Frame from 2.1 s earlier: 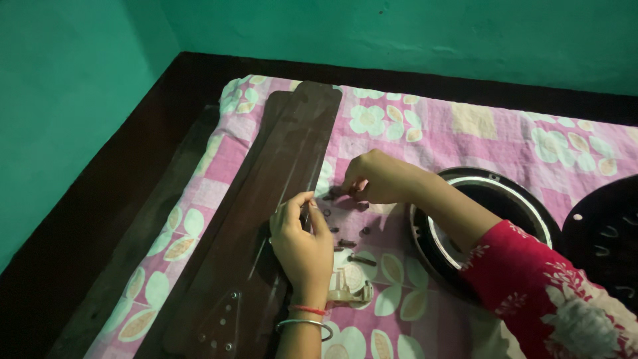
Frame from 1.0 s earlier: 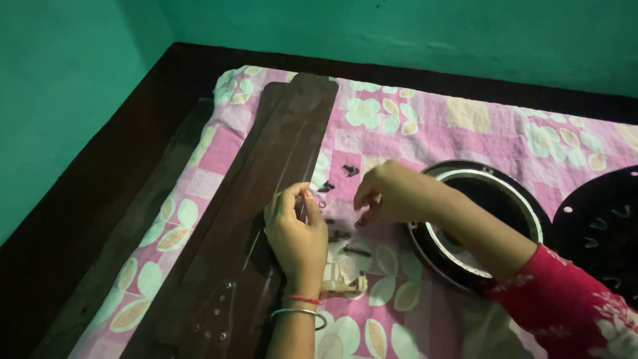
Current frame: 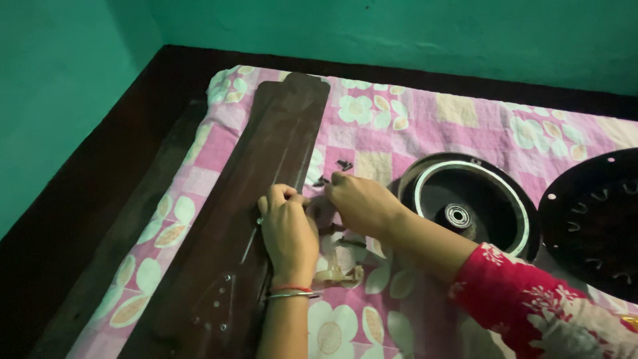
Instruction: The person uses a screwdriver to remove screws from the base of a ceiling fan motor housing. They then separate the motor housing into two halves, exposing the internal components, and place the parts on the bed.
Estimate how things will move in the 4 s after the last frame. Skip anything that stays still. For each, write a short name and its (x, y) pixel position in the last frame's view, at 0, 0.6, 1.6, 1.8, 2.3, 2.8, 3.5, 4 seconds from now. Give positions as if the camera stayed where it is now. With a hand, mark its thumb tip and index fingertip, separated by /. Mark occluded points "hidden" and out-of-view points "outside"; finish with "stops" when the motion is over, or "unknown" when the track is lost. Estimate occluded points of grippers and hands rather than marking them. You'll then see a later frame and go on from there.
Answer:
black motor housing half with stator and shaft: (596, 224) (596, 224) (596, 224) (596, 224) (596, 224) (596, 224) (568, 218) (578, 225)
left hand: (307, 211)/(307, 203) (317, 209)/(313, 205) (322, 210)/(319, 203) (319, 209)/(317, 203) (329, 205)/(327, 199) (573, 263)/(561, 223) outside outside
right hand: (347, 213)/(336, 198) (346, 221)/(342, 211) (363, 261)/(361, 249) (364, 257)/(359, 244) (524, 280)/(536, 265) outside outside outside

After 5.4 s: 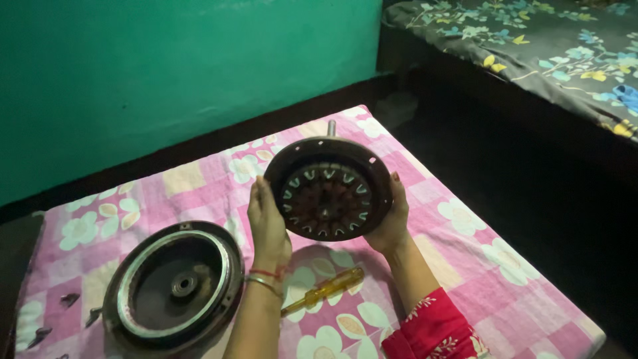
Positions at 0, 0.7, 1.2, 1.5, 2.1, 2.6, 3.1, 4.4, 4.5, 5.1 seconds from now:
motor housing cover with silver ring and bearing: (174, 287) (174, 287) (174, 287) (169, 284) (178, 278) (160, 274) (171, 308) (164, 297) (144, 314) (134, 337)
left hand: (259, 182)/(268, 173) (265, 179)/(263, 170) (193, 241)/(164, 227) (99, 295)/(79, 289) (92, 310)/(112, 290) (52, 327)/(81, 293) (73, 329)/(80, 292) (96, 322)/(128, 283) (87, 330)/(112, 294) outside
right hand: (398, 175)/(357, 164) (422, 174)/(372, 166) (270, 260)/(281, 210) (216, 244)/(221, 241) (234, 241)/(222, 245) (241, 217)/(228, 230) (226, 224)/(217, 221) (161, 271)/(155, 250) (141, 304)/(136, 280) (193, 254)/(172, 279)

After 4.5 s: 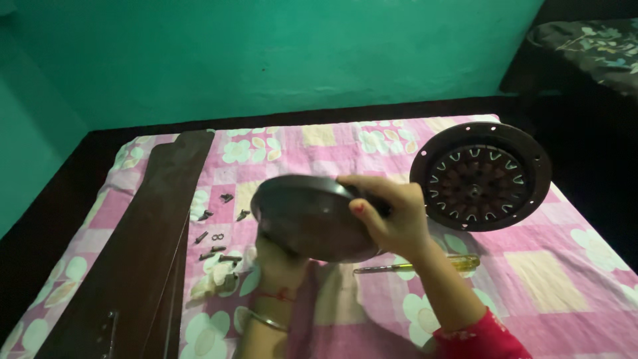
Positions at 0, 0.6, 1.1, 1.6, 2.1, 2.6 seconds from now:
motor housing cover with silver ring and bearing: (321, 217) (302, 234) (329, 223) stops
left hand: (265, 219)/(286, 199) (225, 212)/(248, 221) (264, 205)/(284, 191) (267, 202)/(281, 191) (276, 230)/(271, 218) (275, 227)/(274, 214)
right hand: (353, 198)/(349, 181) (360, 187)/(333, 203) (381, 184)/(361, 179) (391, 187)/(368, 186) (392, 188)/(367, 186) (379, 195)/(365, 187)

